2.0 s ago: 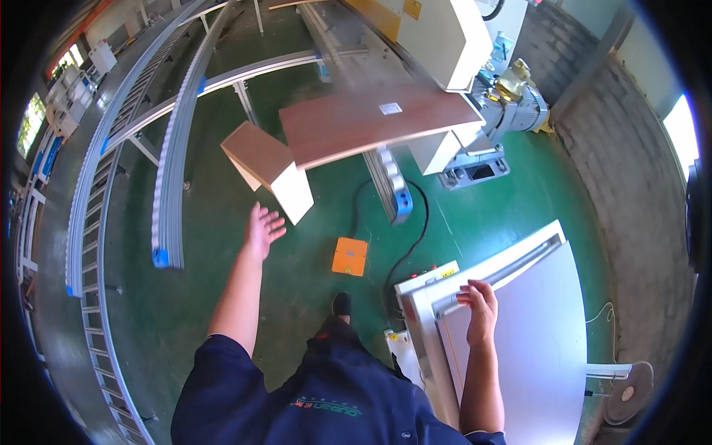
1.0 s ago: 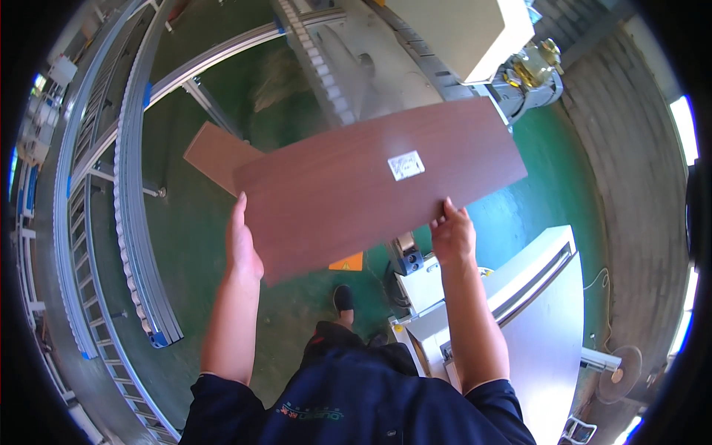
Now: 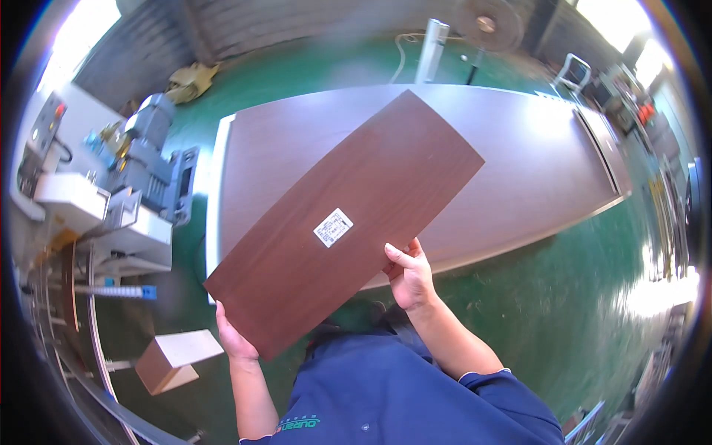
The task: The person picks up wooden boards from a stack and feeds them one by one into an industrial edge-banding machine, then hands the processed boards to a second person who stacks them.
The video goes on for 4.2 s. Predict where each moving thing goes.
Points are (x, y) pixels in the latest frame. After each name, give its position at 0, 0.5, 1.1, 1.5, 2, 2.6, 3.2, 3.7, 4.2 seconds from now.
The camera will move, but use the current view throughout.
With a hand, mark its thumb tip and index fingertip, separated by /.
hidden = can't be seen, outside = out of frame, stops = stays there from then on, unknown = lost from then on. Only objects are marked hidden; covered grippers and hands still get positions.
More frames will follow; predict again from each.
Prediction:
narrow brown wooden board: (339, 225) (430, 251) (521, 212) (572, 201) (603, 171) (614, 161) (611, 153) stops
left hand: (218, 302)/(236, 284) (313, 256)/(328, 256) (466, 223)/(474, 223) (541, 174)/(548, 196) (606, 166)/(601, 162) (621, 164)/(618, 159) (603, 193)/(599, 203) (570, 247)/(565, 252) (479, 371)/(481, 363)
right hand: (391, 245)/(396, 226) (479, 269)/(479, 259) (532, 258)/(523, 246) (600, 238)/(592, 224) (628, 195)/(622, 191) (631, 172)/(629, 178) (622, 181)/(623, 177) (557, 182)/(555, 173) (465, 220)/(458, 211)

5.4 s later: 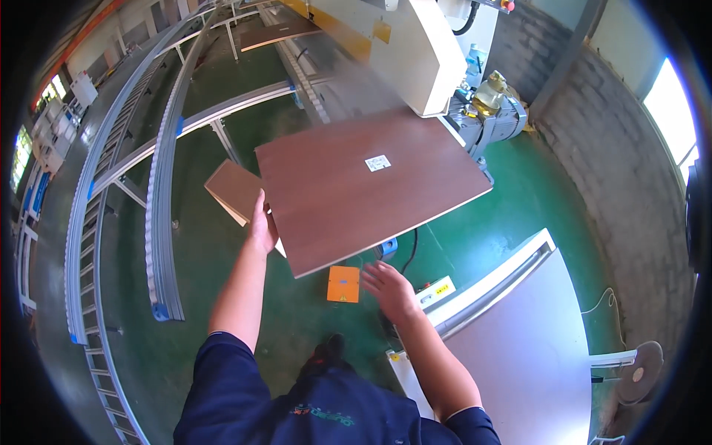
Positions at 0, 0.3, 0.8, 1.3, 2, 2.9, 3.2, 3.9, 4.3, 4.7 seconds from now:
wide brown wooden board: (369, 181) (366, 185) (414, 236) (550, 387) hidden hidden hidden hidden hidden hidden
left hand: (261, 191)/(282, 196) (277, 197)/(293, 198) (302, 277)/(316, 250) (447, 401)/(472, 377) outside outside unknown
right hand: (385, 271)/(374, 264) (366, 254)/(365, 249) (415, 327)/(419, 299) outside/(509, 424) unknown

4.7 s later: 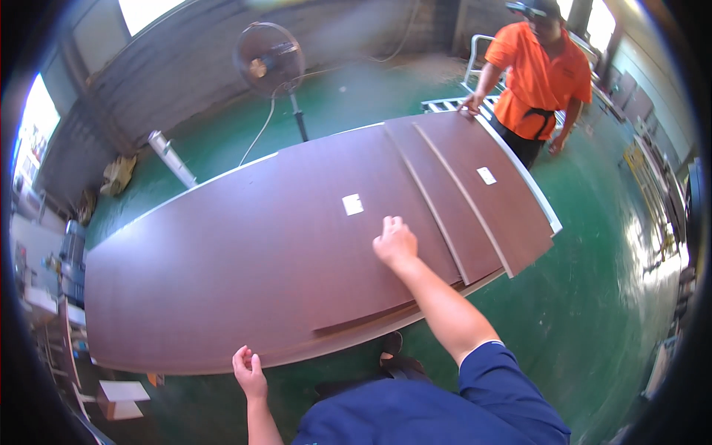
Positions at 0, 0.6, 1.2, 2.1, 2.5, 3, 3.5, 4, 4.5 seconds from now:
wide brown wooden board: (362, 220) (352, 206) stops
wide brown wooden board: (68, 350) (68, 350) (68, 350) (68, 350) (68, 349) (76, 349) (89, 340) (98, 342) (104, 342)
left hand: (256, 357)/(247, 348) (222, 423)/(222, 420) outside (105, 412)/(110, 412) (86, 390)/(91, 392) (87, 388)/(92, 391) (77, 383)/(82, 393) (74, 380)/(79, 380) (79, 382)/(84, 382)
right hand: (385, 239)/(387, 229) (268, 284)/(281, 293) (144, 325)/(138, 314) (110, 342)/(108, 336) (88, 325)/(88, 322) (81, 320)/(83, 323) (80, 318)/(80, 321) (82, 322)/(87, 324) (94, 325)/(95, 326)

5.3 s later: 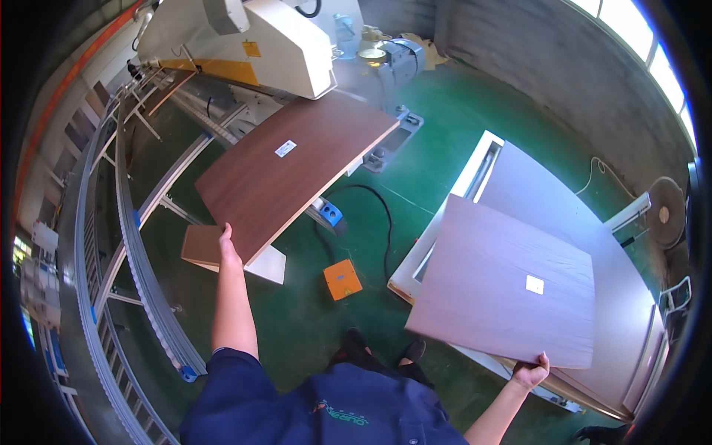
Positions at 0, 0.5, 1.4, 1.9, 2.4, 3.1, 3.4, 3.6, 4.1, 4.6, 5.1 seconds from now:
wide brown wooden board: (514, 284) (538, 286) stops
wide brown wooden board: (289, 165) (275, 179) (281, 200) (335, 216) (484, 210) (558, 311) (547, 314) (535, 319) (528, 309) (529, 302) (562, 302)
left hand: (227, 220)/(238, 219) (244, 233)/(249, 230) (246, 273)/(252, 273) (243, 295)/(253, 281) (283, 301)/(304, 288) (404, 346)/(425, 340) (416, 312)/(433, 307) (428, 295)/(439, 297) (446, 263)/(437, 257) (472, 290)/(459, 259) (500, 297)/(493, 272)
right hand: (542, 354)/(544, 347) (558, 354)/(551, 350) (371, 206)/(368, 200) (395, 270)/(409, 241) (467, 376)/(500, 343) (554, 403)/(574, 380) (553, 392)/(567, 376) (543, 386)/(558, 373) (514, 377)/(519, 370) (537, 372)/(529, 365) (569, 357)/(556, 362)

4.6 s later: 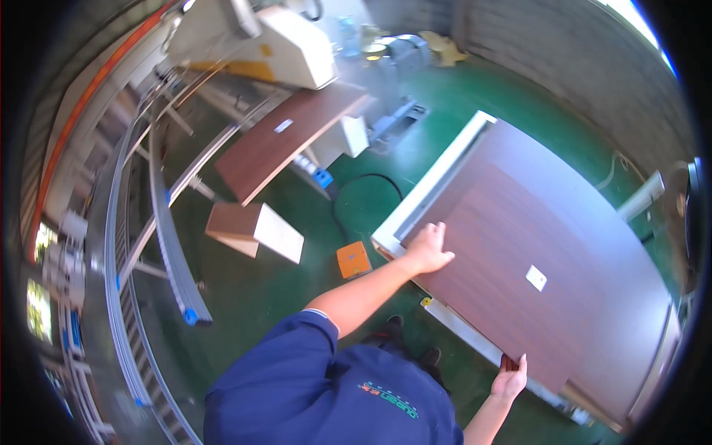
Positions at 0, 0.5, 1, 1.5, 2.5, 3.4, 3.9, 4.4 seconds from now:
wide brown wooden board: (523, 278) (551, 287) (405, 165) stops
medium brown wooden board: (287, 133) (287, 133) (287, 133) (262, 149) (286, 167) (290, 162) (295, 171) (303, 179)
left hand: (451, 255)/(439, 225) (479, 261)/(472, 237) (240, 231)/(252, 234) (247, 197)/(261, 196) (239, 244)/(253, 238) (265, 254)/(282, 247) (275, 265)/(297, 257) (261, 262)/(278, 259)
right hand: (529, 356)/(522, 349) (572, 347)/(558, 353) (583, 336)/(580, 338) (466, 181)/(467, 179) (375, 165)/(373, 154) (370, 125)/(371, 120) (378, 90)/(370, 83) (416, 109)/(402, 109)

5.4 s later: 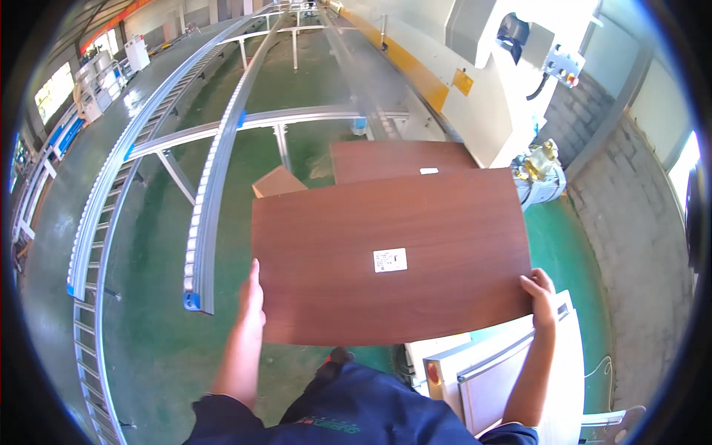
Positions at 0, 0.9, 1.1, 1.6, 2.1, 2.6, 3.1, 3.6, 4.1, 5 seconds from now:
medium brown wooden board: (389, 258) (426, 225) (414, 226) (420, 230) (429, 253) (487, 345) outside outside outside outside
medium brown wooden board: (406, 160) (446, 166) (423, 160) (430, 169) (530, 238) (577, 386) outside outside outside (513, 411)
left hand: (257, 259)/(262, 268) (335, 218)/(339, 221) (330, 220)/(336, 227) (331, 231)/(340, 234) (320, 249)/(329, 241) (382, 282)/(397, 277) (463, 384)/(472, 377) (495, 404)/(496, 392) (504, 406)/(506, 394) (426, 388)/(427, 382)
right hand: (523, 278)/(525, 278) (535, 261)/(529, 255) (520, 273)/(514, 263) (505, 270)/(501, 261) (493, 304)/(491, 284) (503, 424)/(510, 403) outside outside outside outside

